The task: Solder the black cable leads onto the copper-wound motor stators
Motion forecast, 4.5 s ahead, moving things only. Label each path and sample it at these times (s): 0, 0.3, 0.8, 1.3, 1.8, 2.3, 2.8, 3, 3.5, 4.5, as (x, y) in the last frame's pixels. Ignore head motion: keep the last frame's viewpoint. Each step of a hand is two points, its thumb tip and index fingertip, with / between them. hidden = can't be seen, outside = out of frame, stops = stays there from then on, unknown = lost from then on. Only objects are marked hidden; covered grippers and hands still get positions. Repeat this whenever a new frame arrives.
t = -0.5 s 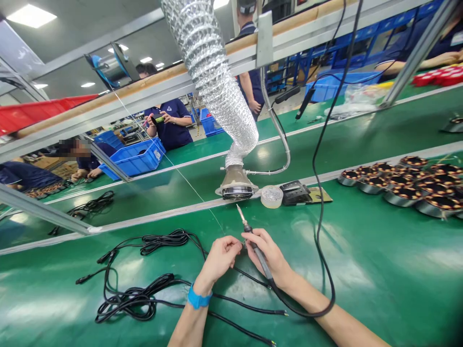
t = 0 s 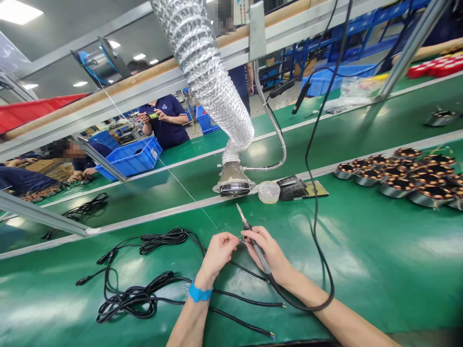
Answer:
grey soldering iron: (256, 248) (259, 245) (260, 243) (285, 252) (288, 259) (291, 257) (292, 258) (291, 257) (289, 258) (304, 256)
right hand: (250, 243)/(240, 234) (250, 238)/(244, 228) (251, 242)/(246, 227) (269, 241)/(260, 240) (271, 247)/(261, 251) (274, 245)/(265, 248) (274, 245)/(265, 248) (274, 244)/(265, 247) (274, 245)/(263, 246) (289, 240)/(278, 237)

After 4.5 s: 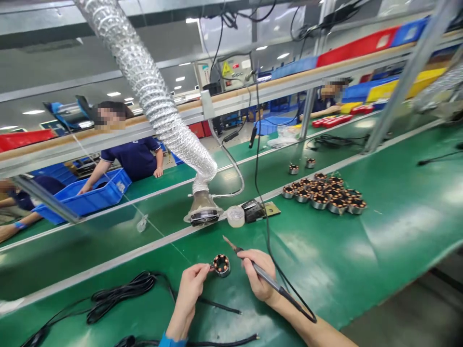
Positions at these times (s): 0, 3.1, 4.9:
grey soldering iron: (259, 270) (324, 222) (333, 218)
right hand: (248, 258)/(237, 257) (317, 216)/(317, 208) (328, 214)/(323, 205)

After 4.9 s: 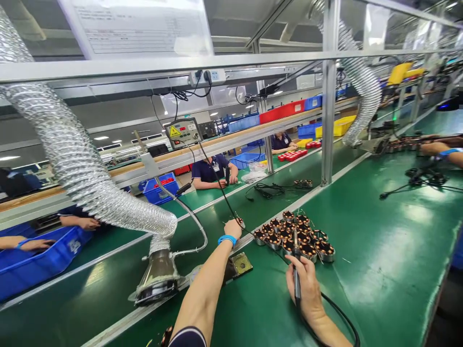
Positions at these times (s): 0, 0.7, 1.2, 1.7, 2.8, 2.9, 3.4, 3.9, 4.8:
grey soldering iron: (297, 272) (296, 271) hidden hidden outside outside outside outside outside
thin solder wire: hidden hidden (48, 333) (69, 336) (90, 320) (91, 320) (90, 319) (89, 319) (93, 318)
copper-wound motor stator: hidden hidden (223, 340) hidden outside outside outside outside outside
copper-wound motor stator: (239, 224) (256, 315) (249, 314) stops
left hand: (244, 223)/(244, 227) (253, 330)/(254, 319) outside outside outside outside unknown

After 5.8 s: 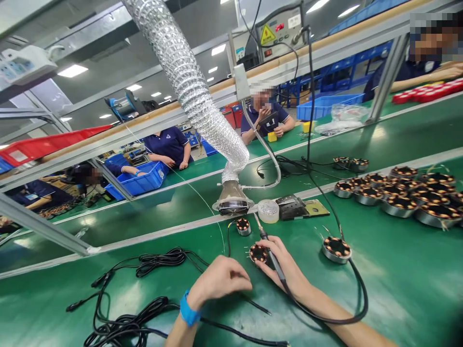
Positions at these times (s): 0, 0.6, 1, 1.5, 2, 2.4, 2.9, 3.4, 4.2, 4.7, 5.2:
grey soldering iron: (273, 257) (270, 257) (270, 252) (265, 252) (264, 252) (263, 257) (262, 255) (271, 254) (288, 254) (289, 254) (284, 256)
thin solder wire: (210, 207) (200, 211) (199, 207) (198, 212) (198, 214) (204, 212) (198, 214) (196, 213) stops
left hand: (256, 282)/(251, 285) (247, 262)/(246, 259) (241, 248)/(245, 251) (244, 250)/(244, 258) (244, 249)/(244, 255) (251, 266)/(245, 269) (245, 251)/(242, 258) (238, 246)/(238, 249) stops
right hand: (260, 259)/(257, 243) (258, 257)/(256, 244) (255, 250)/(252, 238) (247, 248)/(249, 237) (247, 249)/(249, 239) (247, 253)/(247, 243) (247, 250)/(246, 242) unknown

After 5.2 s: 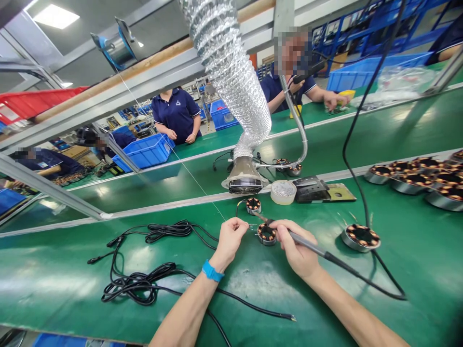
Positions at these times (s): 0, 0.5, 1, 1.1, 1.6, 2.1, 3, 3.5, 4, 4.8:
grey soldering iron: (304, 242) (272, 239) (270, 240) (270, 240) (313, 249) (312, 246) (283, 242) (270, 242) (270, 243) (279, 238)
left hand: (250, 224)/(247, 228) (251, 227)/(250, 232) (254, 228)/(251, 235) (255, 229)/(251, 236) (252, 231)/(250, 237) (251, 230)/(251, 236) (251, 230)/(251, 236) (256, 234)/(254, 236) (259, 235)/(250, 241) (256, 232)/(248, 240)
right hand: (278, 226)/(269, 229) (258, 226)/(249, 219) (258, 230)/(249, 223) (259, 231)/(249, 225) (288, 234)/(280, 243) (285, 232)/(277, 242) (269, 230)/(260, 224) (260, 232)/(249, 224) (261, 235)/(249, 228) (263, 231)/(262, 221)

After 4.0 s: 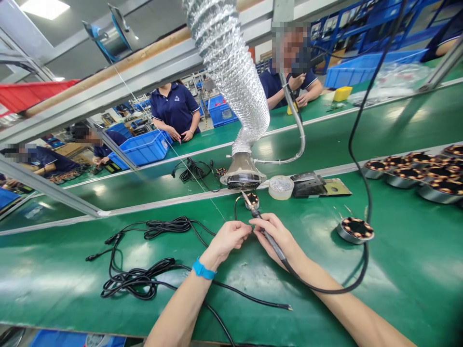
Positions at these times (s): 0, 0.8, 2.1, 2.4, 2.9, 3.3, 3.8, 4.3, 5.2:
grey soldering iron: (268, 236) (277, 232) (315, 260) (313, 259) (288, 240) (280, 236) (279, 240) stops
left hand: (258, 229)/(248, 235) (255, 226)/(247, 234) (255, 228)/(250, 235) (255, 228)/(250, 235) (257, 230)/(249, 233) (260, 228)/(252, 233) (251, 222)/(247, 229) (253, 221)/(249, 229) (260, 227)/(258, 234)
right hand: (259, 229)/(248, 222) (261, 226)/(261, 216) (296, 244)/(287, 247) (296, 244)/(287, 246) (274, 232)/(271, 219) (267, 233)/(264, 218) (267, 232)/(262, 219) (266, 233)/(258, 219) (267, 233)/(259, 225)

